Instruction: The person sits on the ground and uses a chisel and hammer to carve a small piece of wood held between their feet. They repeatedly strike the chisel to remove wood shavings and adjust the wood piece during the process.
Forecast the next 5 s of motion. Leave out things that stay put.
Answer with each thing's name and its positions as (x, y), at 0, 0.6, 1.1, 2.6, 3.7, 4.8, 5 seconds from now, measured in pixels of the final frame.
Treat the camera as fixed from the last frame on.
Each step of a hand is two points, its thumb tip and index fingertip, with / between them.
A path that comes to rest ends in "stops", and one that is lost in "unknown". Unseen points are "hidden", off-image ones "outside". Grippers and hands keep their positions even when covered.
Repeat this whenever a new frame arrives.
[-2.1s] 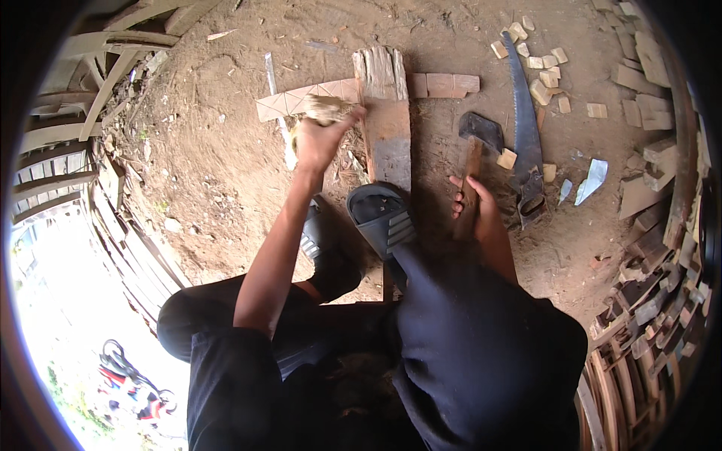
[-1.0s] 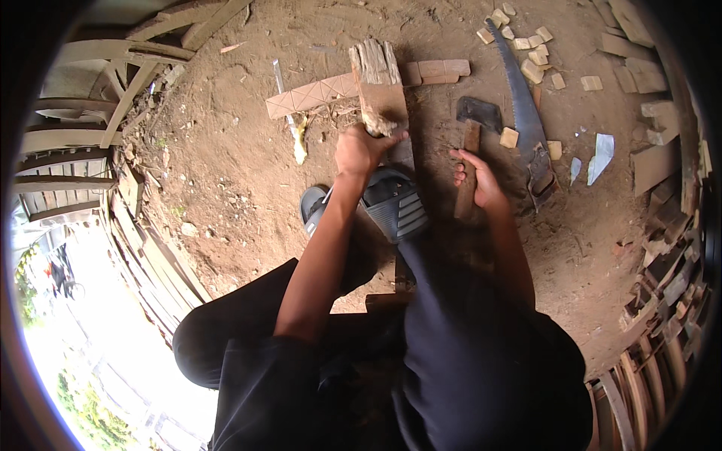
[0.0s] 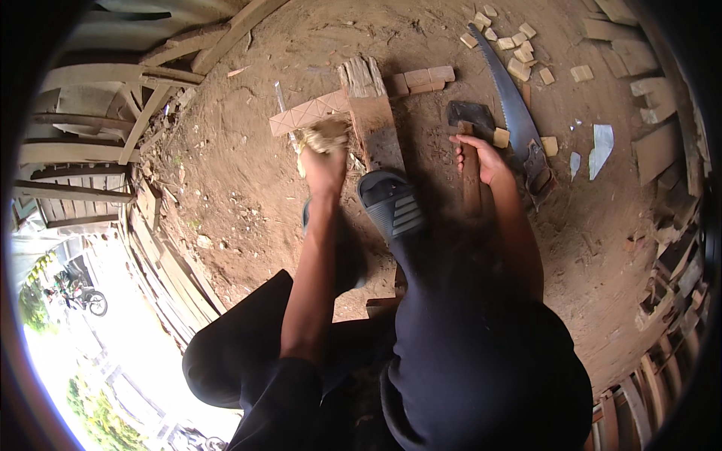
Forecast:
steel chisel with frayed wooden handle: (325, 144) (438, 114) (455, 121) (447, 121) (444, 120) (426, 123) (429, 121)
axe-head hammer with wooden handle: (470, 156) (481, 189) (476, 202) (531, 170) (512, 170) (505, 161) (502, 165)
left hand: (347, 132)/(336, 127) (469, 122)/(461, 106) (483, 131)/(480, 116) (472, 119)/(470, 112) (467, 120)/(465, 114) (452, 117)/(449, 113) (453, 118)/(450, 114)
right hand: (459, 136)/(451, 141) (471, 149)/(464, 155) (473, 136)/(462, 139) (546, 130)/(525, 139) (525, 131)/(506, 142) (510, 121)/(494, 138) (510, 119)/(495, 135)

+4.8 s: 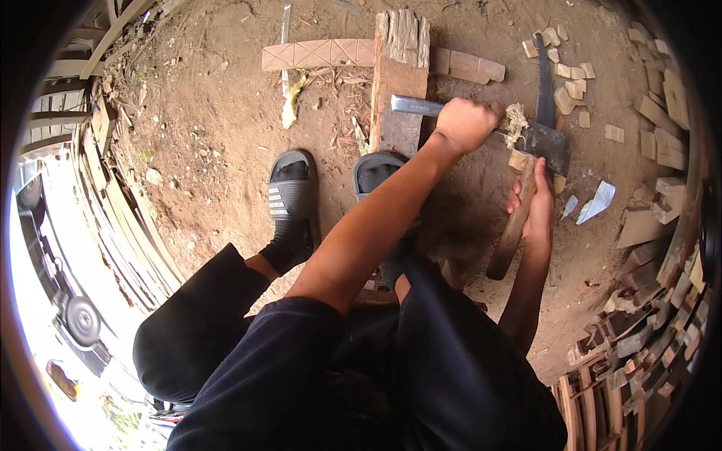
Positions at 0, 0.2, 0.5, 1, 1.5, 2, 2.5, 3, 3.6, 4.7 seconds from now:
steel chisel with frayed wooden handle: (457, 114) (460, 113) (460, 112) (454, 111) (434, 106) (469, 133) (485, 128) (483, 124) (479, 125) (474, 126)
axe-head hammer with wooden handle: (526, 194) (522, 196) (517, 199) (523, 194) (509, 192) (532, 216) (545, 221) (540, 215) (540, 214) (529, 211)
left hand: (488, 122)/(487, 115) (488, 123)/(487, 116) (487, 122)/(485, 116) (484, 119)/(481, 114) (468, 114)/(467, 108) (498, 151)/(500, 136) (514, 140)/(515, 131) (514, 143)/(512, 130) (507, 142)/(507, 130) (501, 139)/(502, 130)
right hand: (550, 160)/(524, 165) (551, 158)/(526, 162) (545, 162)/(519, 164) (547, 158)/(522, 161) (528, 156)/(506, 165) (564, 187)/(540, 185) (580, 193)/(558, 186) (571, 190)/(545, 186) (568, 186)/(544, 187) (561, 179)/(537, 180)

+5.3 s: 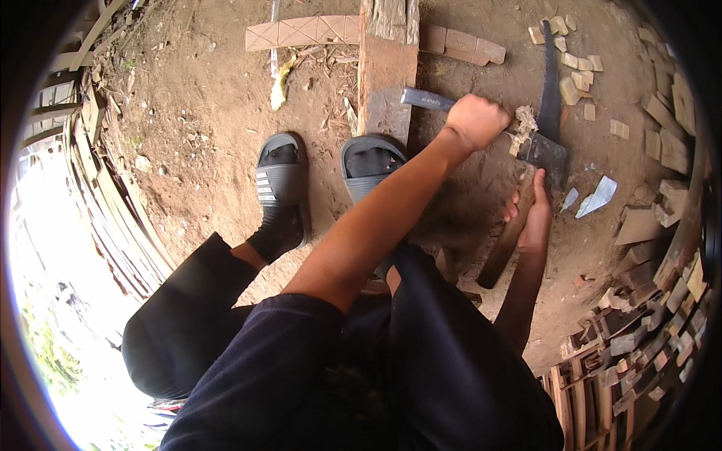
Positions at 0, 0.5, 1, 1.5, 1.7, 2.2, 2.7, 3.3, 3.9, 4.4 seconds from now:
steel chisel with frayed wooden handle: (467, 109) (473, 109) (467, 108) (456, 108) (460, 108) (457, 104) (442, 40) outside (489, 94) (475, 97)
axe-head hammer with wooden handle: (523, 203) (523, 204) (524, 208) (517, 203) (512, 203) (526, 205) (477, 211) (464, 214) stops
left hand: (496, 125)/(496, 118) (495, 123)/(495, 118) (493, 123)/(491, 121) (485, 122)/(487, 113) (485, 123)/(487, 114) (483, 115)/(481, 114) (469, 35)/(450, 24) outside (529, 115)/(523, 96) (515, 124)/(508, 97)
right hand: (551, 171)/(527, 175) (550, 172)/(525, 176) (555, 177)/(531, 177) (542, 171)/(517, 177) (539, 170)/(515, 175) (553, 174)/(529, 174) (492, 181)/(471, 194) (474, 182)/(457, 197) (475, 183)/(459, 197) (472, 179)/(455, 191)

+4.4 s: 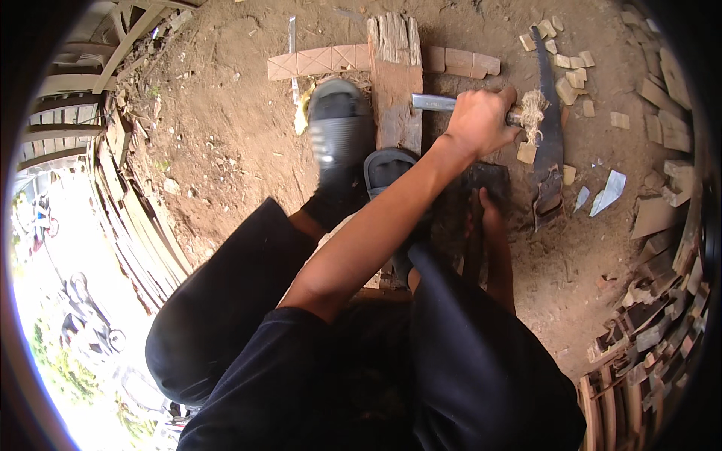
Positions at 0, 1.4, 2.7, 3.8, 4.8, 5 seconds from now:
steel chisel with frayed wooden handle: (476, 108) (473, 105) (473, 88) (457, 71) (439, 47) (439, 48)
axe-head hammer with wooden handle: (476, 220) (546, 178) (548, 153) (588, 60) outside outside
left hand: (515, 128)/(506, 104) (507, 119)/(497, 111) (502, 91)/(493, 85) (490, 55)/(475, 51) (462, 19)/(446, 20) (461, 19)/(444, 19)
right hand: (485, 188)/(470, 201) (565, 139)/(543, 152) (567, 106)/(548, 119) (547, 7)/(544, 19) outside outside

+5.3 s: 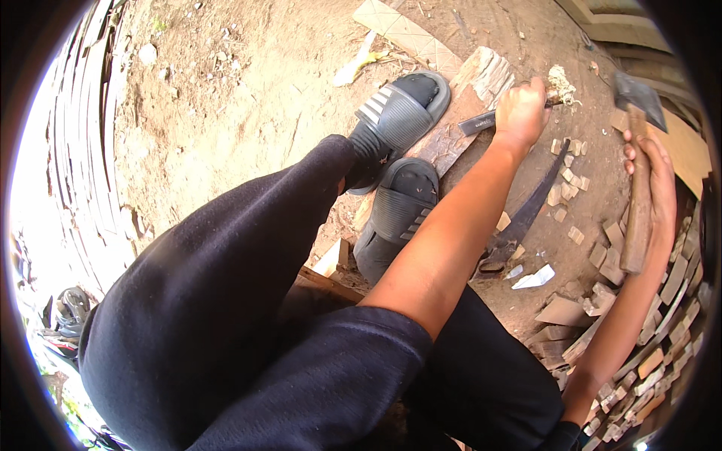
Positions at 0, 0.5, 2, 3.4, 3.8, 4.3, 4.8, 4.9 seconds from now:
steel chisel with frayed wooden handle: (513, 110) (510, 106) (504, 102) (500, 102) (499, 102) (489, 119) outside outside
axe-head hammer with wooden handle: (640, 161) (649, 154) (614, 123) (620, 117) (641, 110) (587, 172) (464, 228) (463, 220)
left hand: (544, 106)/(534, 96) (541, 98)/(530, 89) (533, 95)/(521, 84) (525, 90)/(517, 67) (526, 91)/(517, 69) (519, 114)/(510, 83) (512, 2)/outside outside
right hand: (637, 131)/(628, 123) (644, 136)/(642, 111) (621, 117)/(612, 99) (620, 119)/(618, 93) (639, 103)/(637, 86) (593, 175)/(587, 149) (463, 237)/(468, 222) (452, 229)/(457, 220)

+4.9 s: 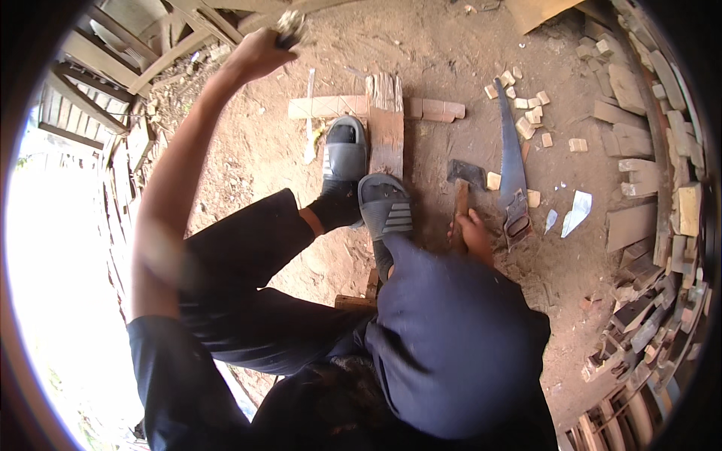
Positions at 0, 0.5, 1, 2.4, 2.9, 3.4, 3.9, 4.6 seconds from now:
steel chisel with frayed wooden handle: (282, 41) (256, 185) (312, 220) (299, 220) stops
left hand: (289, 57)/(273, 61) (258, 197)/(244, 202) (319, 231)/(315, 215) (313, 229)/(309, 217) stops
right hand: (454, 215)/(460, 207) (400, 194)/(414, 180) (349, 182)/(360, 154) (345, 204)/(343, 195) (382, 177)/(385, 157) (372, 190)/(380, 163) (404, 187)/(399, 172) (416, 183)/(415, 183)

